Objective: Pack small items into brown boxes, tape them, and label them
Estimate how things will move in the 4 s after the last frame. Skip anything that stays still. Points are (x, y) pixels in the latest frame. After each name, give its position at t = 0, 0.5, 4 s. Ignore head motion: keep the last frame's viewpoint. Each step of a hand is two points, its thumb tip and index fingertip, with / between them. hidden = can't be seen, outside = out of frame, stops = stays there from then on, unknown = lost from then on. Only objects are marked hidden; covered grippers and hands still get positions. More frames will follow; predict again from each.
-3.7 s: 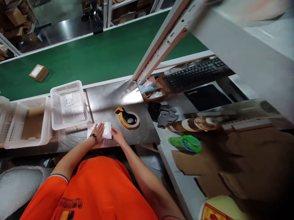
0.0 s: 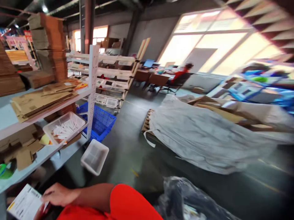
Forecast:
white shipping label: (25, 203) (35, 187) outside
left hand: (46, 177)/(44, 181) (48, 181)/(47, 186) outside
right hand: (39, 200)/(45, 202) (48, 178)/(48, 184) outside

